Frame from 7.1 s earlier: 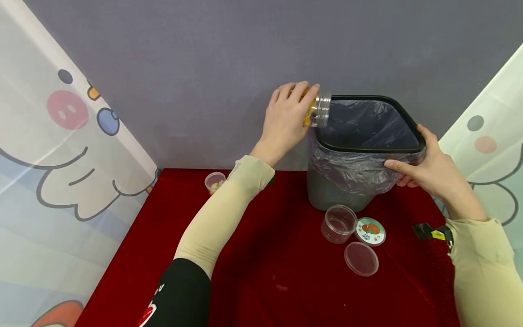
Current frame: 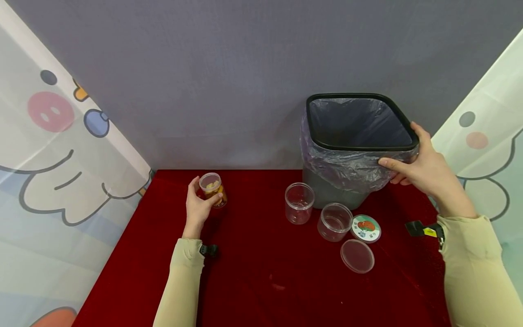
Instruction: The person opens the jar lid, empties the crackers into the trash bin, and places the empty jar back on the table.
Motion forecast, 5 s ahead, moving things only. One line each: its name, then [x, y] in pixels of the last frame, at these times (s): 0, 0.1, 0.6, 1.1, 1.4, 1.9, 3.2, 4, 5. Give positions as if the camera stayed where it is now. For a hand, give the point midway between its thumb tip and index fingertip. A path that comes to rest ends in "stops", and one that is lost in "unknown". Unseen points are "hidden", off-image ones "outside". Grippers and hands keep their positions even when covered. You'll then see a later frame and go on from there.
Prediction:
small clear cracker jar: [213, 190] [213, 190] [213, 190] [216, 194] [223, 196] [246, 210] [295, 248] stops
small clear plastic lid: [210, 182] [210, 182] [210, 182] [212, 185] [219, 188] [244, 201] [294, 243] stops
left hand: [206, 187] [208, 189] [212, 193] [215, 195] [222, 198] [247, 213] [297, 254] stops
right hand: [404, 140] [404, 140] [406, 139] [410, 147] [406, 159] [381, 184] [291, 248] stops

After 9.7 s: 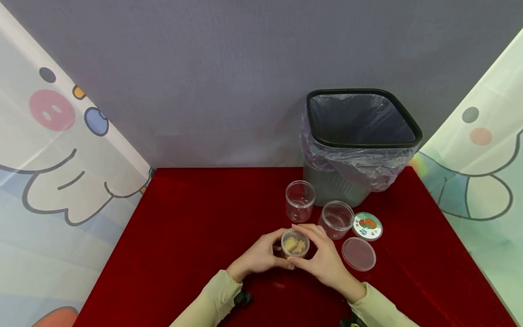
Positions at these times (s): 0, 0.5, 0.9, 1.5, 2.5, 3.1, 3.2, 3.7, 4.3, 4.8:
small clear plastic lid: [295, 243] [295, 242] [296, 243] [296, 244] [298, 239] [317, 233] [320, 235] [331, 245] [328, 251] [324, 258]
right hand: [289, 247] [290, 248] [292, 249] [292, 247] [293, 242] [314, 236] [317, 238] [329, 249] [325, 256] [321, 263]

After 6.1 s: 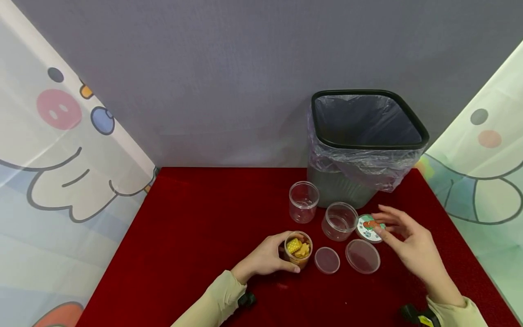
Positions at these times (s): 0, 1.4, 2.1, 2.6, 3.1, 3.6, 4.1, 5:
small clear cracker jar: [298, 249] [299, 249] [289, 241] [264, 207] [261, 187] [266, 160] [271, 142] [292, 116]
left hand: [304, 258] [304, 258] [296, 248] [270, 212] [265, 188] [271, 162] [275, 143] [295, 116]
right hand: [381, 221] [422, 134] [416, 131] stops

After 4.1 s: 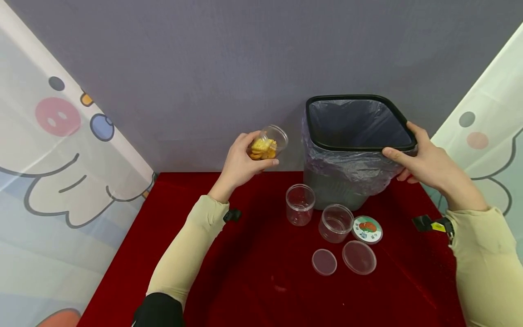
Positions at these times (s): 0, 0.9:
small clear cracker jar: [268, 145] [288, 121]
left hand: [272, 147] [290, 120]

